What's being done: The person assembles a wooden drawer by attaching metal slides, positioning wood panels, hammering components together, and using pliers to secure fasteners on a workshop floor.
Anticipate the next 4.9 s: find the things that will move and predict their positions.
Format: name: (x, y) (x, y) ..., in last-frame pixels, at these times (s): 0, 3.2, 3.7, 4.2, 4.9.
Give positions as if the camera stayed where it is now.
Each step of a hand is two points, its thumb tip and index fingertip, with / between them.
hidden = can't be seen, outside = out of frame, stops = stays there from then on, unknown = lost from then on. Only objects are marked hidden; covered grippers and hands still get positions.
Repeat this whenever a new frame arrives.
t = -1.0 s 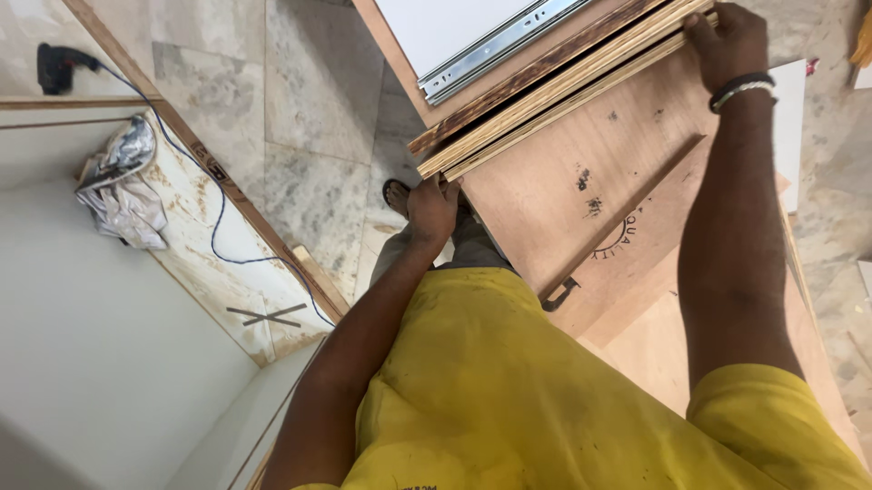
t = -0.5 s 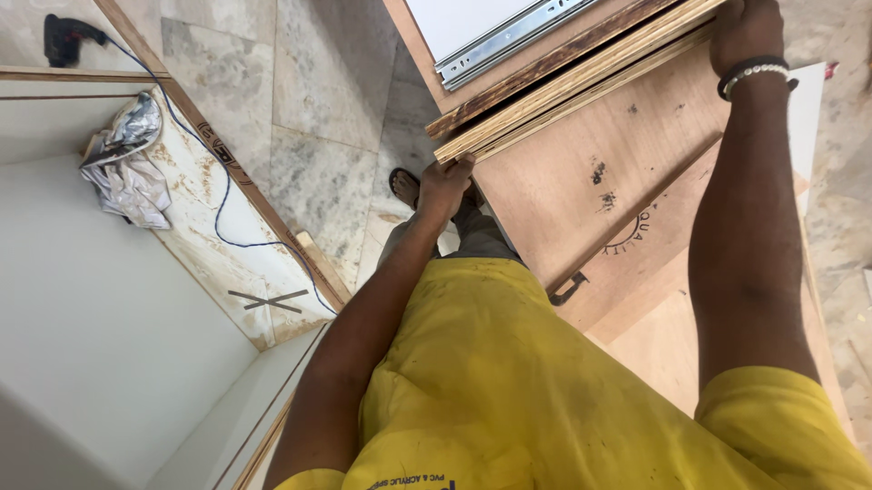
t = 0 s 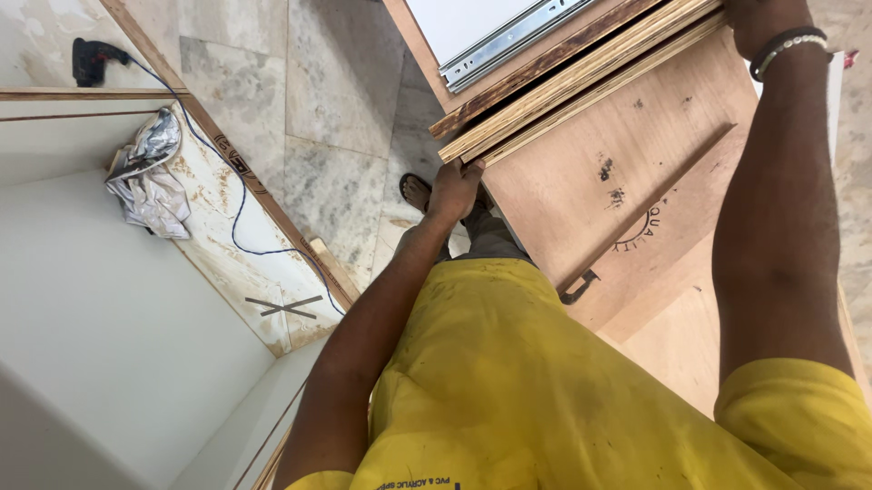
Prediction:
plywood strip with black marks: (661, 293) (661, 293) (661, 293) (661, 293) (699, 288)
stack of laminated plywood strips: (599, 88) (573, 93) (570, 92) (620, 90) (620, 90)
left hand: (481, 161)/(476, 160) (480, 158)/(469, 166) (478, 159)/(468, 160) (479, 181)/(467, 181) (550, 294)/(562, 237)

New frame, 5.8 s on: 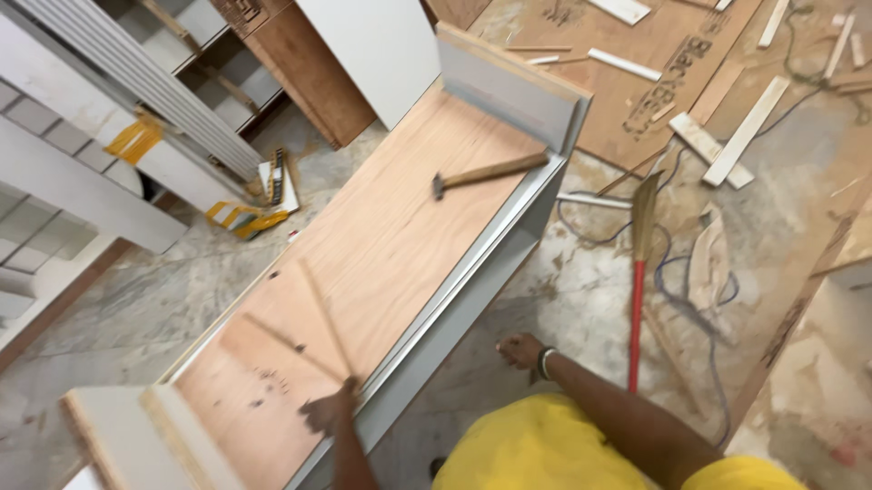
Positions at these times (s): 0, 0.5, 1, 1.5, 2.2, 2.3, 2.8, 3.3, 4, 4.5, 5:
stamped plywood strip with white face: (289, 370) (365, 323) (454, 233) (401, 250) (402, 239) (397, 240) (369, 235) (382, 246) stops
plywood strip with black marks: (311, 320) (311, 320) (311, 320) (301, 319) (375, 229) (373, 223) (349, 220) (353, 234) stops
left hand: (355, 375)/(292, 416) (423, 349)/(428, 336) (421, 316)/(396, 324) (372, 329)/(318, 353) (435, 273)/(401, 266) (432, 261)/(398, 263) (425, 246)/(403, 245) (338, 239)/(317, 244) (331, 210)/(322, 205) stops
right hand: (491, 348)/(494, 352) (491, 307)/(481, 304) (486, 268)/(480, 251) (420, 270)/(423, 265) (426, 240)/(424, 256) (420, 242)/(416, 254) (414, 261)/(410, 247) (449, 280)/(429, 252) (445, 290)/(427, 276) stops

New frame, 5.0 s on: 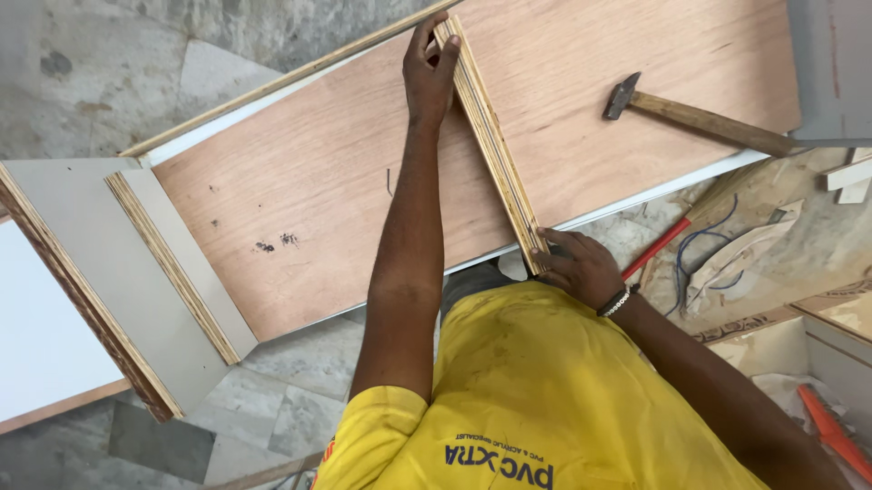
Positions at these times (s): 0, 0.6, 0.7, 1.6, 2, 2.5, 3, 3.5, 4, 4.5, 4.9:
wooden-handled hammer: (698, 120) (698, 120) (700, 117) outside outside outside outside (831, 255) (744, 213) (731, 201) (733, 225)
stamped plywood strip with white face: (497, 143) (510, 150) (516, 152) (796, 38) (821, 4) (825, 13) (833, 29) (838, 22) (817, 28) (813, 16) (821, 21)
plywood strip with black marks: (485, 147) (495, 155) (501, 156) (769, 42) (797, 12) (799, 20) (806, 34) (812, 28) (793, 30) (789, 15) (784, 47)
left hand: (459, 40)/(447, 13) (558, 205)/(483, 180) (561, 207)/(486, 177) (777, 100)/(716, 67) (805, 64)/(752, 31) (806, 58)/(757, 27) (810, 62)/(759, 24) (816, 52)/(773, 16) (809, 49)/(758, 16) (805, 42)/(741, 21) (769, 61)/(732, 47)
right hand: (544, 276)/(537, 255) (637, 169)/(660, 130) (679, 148)/(713, 104) outside outside outside outside (843, 240)/(825, 244) (771, 198)/(755, 194) (747, 195)/(742, 190) (748, 220)/(739, 209)

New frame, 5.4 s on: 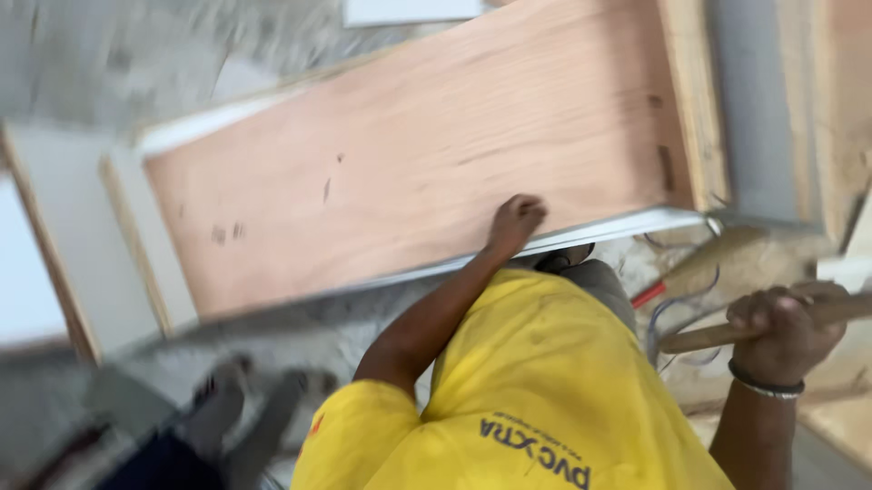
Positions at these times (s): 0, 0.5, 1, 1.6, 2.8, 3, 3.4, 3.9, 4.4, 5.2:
wooden-handled hammer: (790, 320) (513, 302) (510, 294) (480, 168) (493, 188) stops
large thin plywood sheet: (429, 157) (429, 157) (429, 157) (429, 157) (419, 186) (417, 190) (417, 190) (411, 194) (414, 187) (414, 182)
left hand: (542, 208)/(540, 201) (479, 256)/(484, 248) (454, 263)/(456, 253) (392, 261)/(405, 267) (366, 268)/(385, 267) (365, 268)/(383, 269) (365, 271)/(382, 272) (366, 271)/(383, 271) (370, 273)/(387, 280) (471, 63)/(446, 25)
right hand: (796, 298)/(796, 300) (520, 293)/(515, 282) (543, 324)/(536, 307) (503, 217)/(515, 199) (455, 213)/(434, 195) (435, 220)/(414, 204) (430, 214)/(409, 198) (448, 233)/(425, 219) (514, 288)/(501, 284) (625, 208)/(615, 213)

